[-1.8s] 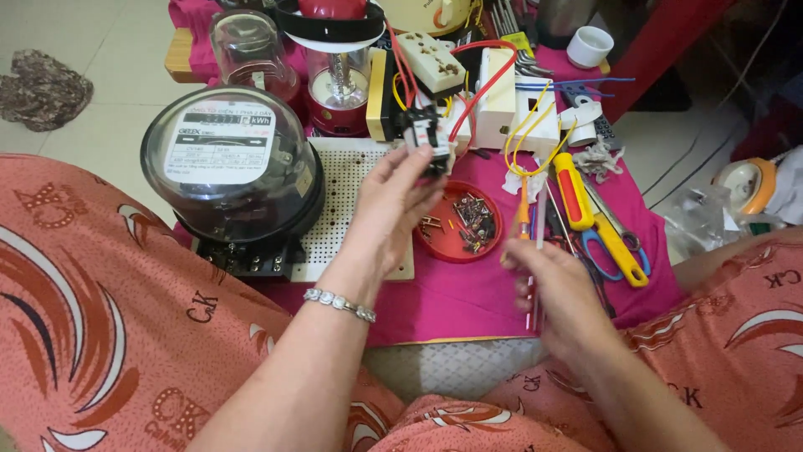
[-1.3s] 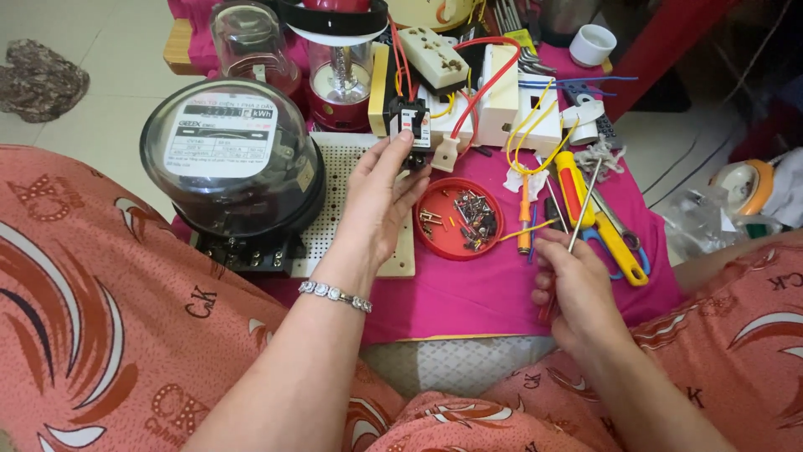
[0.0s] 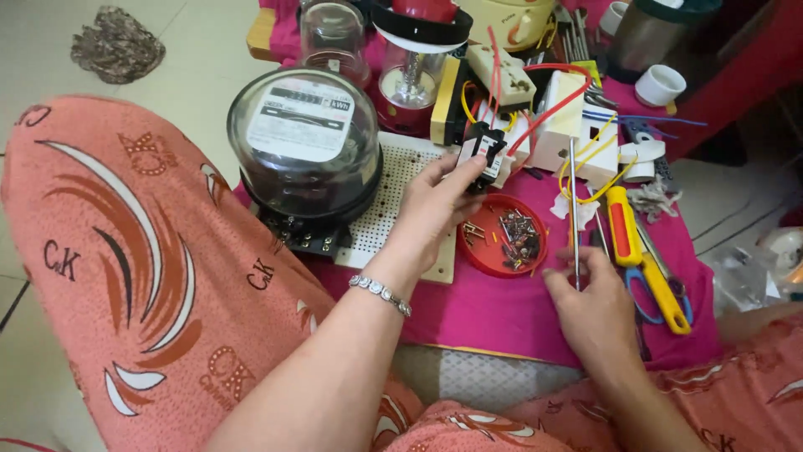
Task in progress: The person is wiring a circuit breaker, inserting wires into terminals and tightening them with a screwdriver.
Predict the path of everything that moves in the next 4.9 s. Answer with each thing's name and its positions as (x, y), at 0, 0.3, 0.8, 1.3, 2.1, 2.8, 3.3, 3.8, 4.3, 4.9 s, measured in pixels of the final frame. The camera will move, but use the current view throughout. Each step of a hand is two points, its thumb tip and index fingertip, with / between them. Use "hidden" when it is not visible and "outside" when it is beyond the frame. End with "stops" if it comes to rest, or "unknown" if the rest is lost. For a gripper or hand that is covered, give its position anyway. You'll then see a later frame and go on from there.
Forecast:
black circuit breaker with red wires: (483, 153) (478, 148) (461, 146) (472, 150) (477, 155) (481, 150) stops
long red-handled screwdriver: (576, 245) (568, 234) (552, 265) (547, 273) (546, 276) (536, 271) stops
left hand: (481, 158)/(468, 160) (471, 147)/(460, 156) (443, 143)/(454, 153) (463, 154)/(452, 148) (445, 153)/(459, 155) (448, 151)/(458, 149) stops
right hand: (547, 277)/(557, 261) (565, 277)/(569, 241) (562, 306)/(552, 262) (555, 304)/(543, 267) (553, 298)/(538, 266) (550, 294)/(539, 286) (548, 293)/(545, 285) (545, 293)/(543, 278) (552, 274)/(535, 279) (543, 297)/(542, 279)

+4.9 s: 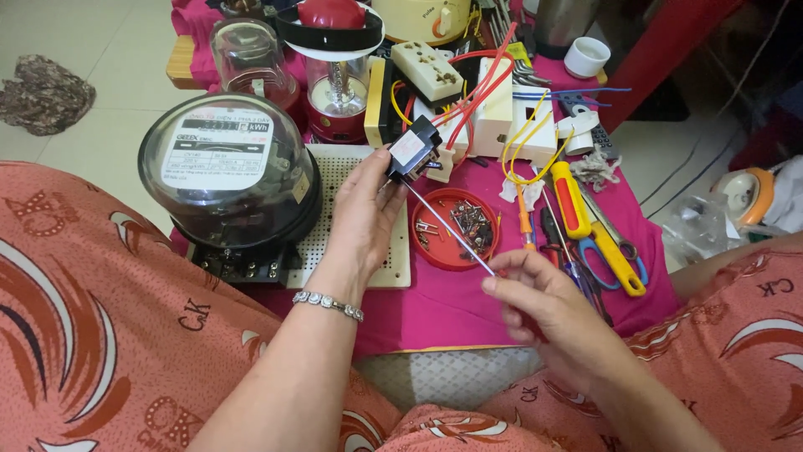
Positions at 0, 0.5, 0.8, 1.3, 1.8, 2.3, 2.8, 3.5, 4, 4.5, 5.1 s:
black circuit breaker with red wires: (414, 148) (415, 148) (416, 146) (413, 148) (413, 145) (421, 150) (406, 144) (405, 155) (404, 164) (404, 176) (399, 172)
long red-handled screwdriver: (484, 265) (483, 265) (480, 266) (479, 261) (480, 262) (483, 268) (479, 266) (487, 242) (488, 255) (479, 263) (490, 266)
left hand: (381, 157)/(391, 152) (381, 157)/(391, 151) (382, 155)/(392, 148) (382, 158)/(393, 148) (382, 159)/(395, 146) (389, 159)/(401, 150) (372, 157)/(394, 157) (377, 159)/(391, 139) (381, 147)/(394, 148) (401, 157)/(403, 146) (409, 166)/(408, 152)
right hand: (492, 288)/(491, 270) (491, 282)/(485, 268) (496, 278)/(481, 272) (498, 275)/(477, 257) (511, 267)/(494, 288) (492, 282)/(471, 254) (488, 276)/(464, 254) (503, 267)/(482, 232) (508, 267)/(472, 237) (494, 283)/(466, 245) (486, 291)/(479, 247)

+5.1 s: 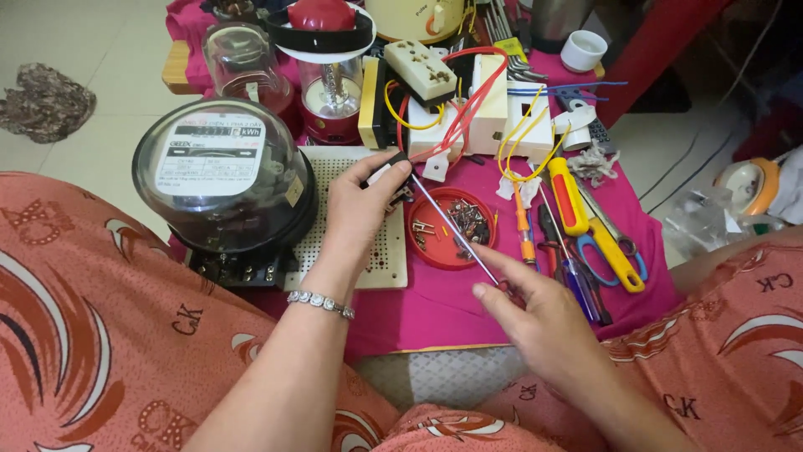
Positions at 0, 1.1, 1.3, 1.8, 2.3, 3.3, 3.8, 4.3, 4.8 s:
black circuit breaker with red wires: (393, 177) (403, 179) (396, 176) (392, 170) (400, 179) (404, 185) (425, 206) (446, 226) (446, 225)
long red-handled screwdriver: (486, 269) (479, 286) (479, 275) (476, 260) (482, 262) (488, 266) (516, 231) (520, 244) (529, 240)
left hand: (403, 171)/(402, 157) (419, 179)/(414, 169) (415, 175)/(405, 162) (410, 171)/(396, 153) (426, 198)/(403, 158) (428, 203)/(410, 163) (452, 213)/(436, 193) (461, 261)/(462, 216) (465, 255)/(465, 212)
right hand: (482, 293)/(474, 249) (479, 295)/(475, 287) (469, 270)/(466, 274) (461, 258)/(465, 259) (469, 255)/(470, 250) (472, 261)/(476, 247) (500, 217)/(486, 209) (488, 237)/(483, 218) (496, 232)/(492, 223)

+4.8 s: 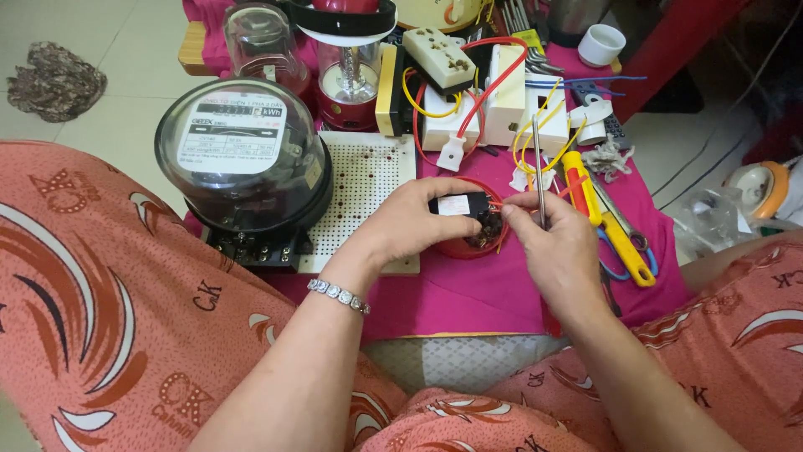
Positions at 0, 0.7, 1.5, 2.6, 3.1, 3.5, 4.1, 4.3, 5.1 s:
black circuit breaker with red wires: (460, 207) (458, 205) (467, 218) (417, 164) (416, 156) (412, 154) (398, 150) (396, 148) (401, 144)
long red-handled screwdriver: (543, 226) (552, 225) (556, 225) (499, 223) (499, 230) (497, 236) (491, 230) (489, 232) (481, 238)
left hand: (480, 237)/(480, 196) (475, 229)/(473, 192) (475, 221)/(470, 196) (424, 144)/(411, 142) (431, 156)/(411, 132) (422, 160)/(403, 131) (417, 157)/(396, 128) stops
right hand: (510, 217)/(506, 207) (516, 207)/(514, 203) (526, 203)/(522, 204) (502, 219)/(489, 194) (495, 232)/(490, 202) (488, 251)/(483, 204) (500, 242)/(484, 213) (500, 242)/(484, 216) (486, 236)/(469, 218)

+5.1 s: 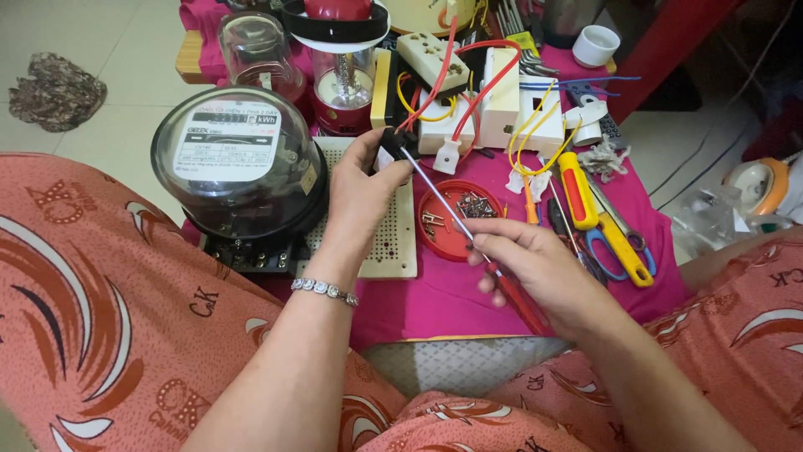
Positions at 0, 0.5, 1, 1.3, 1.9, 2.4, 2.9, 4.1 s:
left hand: (409, 167)/(390, 133) (410, 169)/(394, 129) (410, 169)/(394, 125) (412, 168)/(394, 123) (409, 169)/(395, 121) (405, 171)/(392, 120) (403, 169)/(389, 120) (399, 155)/(377, 115)
right hand: (479, 240)/(462, 223) (478, 250)/(467, 235) (475, 253)/(481, 240) (479, 242)/(471, 243) (479, 246)/(474, 245) (472, 252)/(476, 248) (468, 252)/(473, 247) (470, 250)/(474, 226)

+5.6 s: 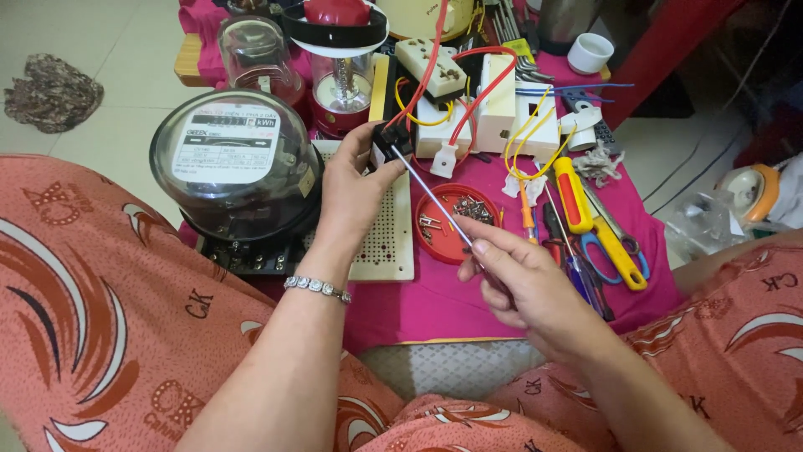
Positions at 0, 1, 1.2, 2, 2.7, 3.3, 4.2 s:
black circuit breaker with red wires: (391, 143) (392, 154) (393, 156) (392, 152) (388, 155) (385, 155) (388, 166)
long red-handled screwdriver: (468, 244) (493, 231) (494, 233) (481, 246) (479, 250) (480, 255) (478, 248)
left hand: (405, 167)/(384, 125) (404, 154)/(382, 133) (408, 162)/(387, 136) (406, 169)/(393, 139) (412, 167)/(394, 140) (403, 163)/(389, 144) (408, 175)/(394, 160)
right hand: (480, 241)/(460, 219) (506, 230)/(485, 206) (504, 228)/(485, 207) (491, 250)/(460, 235) (483, 258)/(467, 243) (488, 254)/(454, 231) (482, 275)/(465, 233)

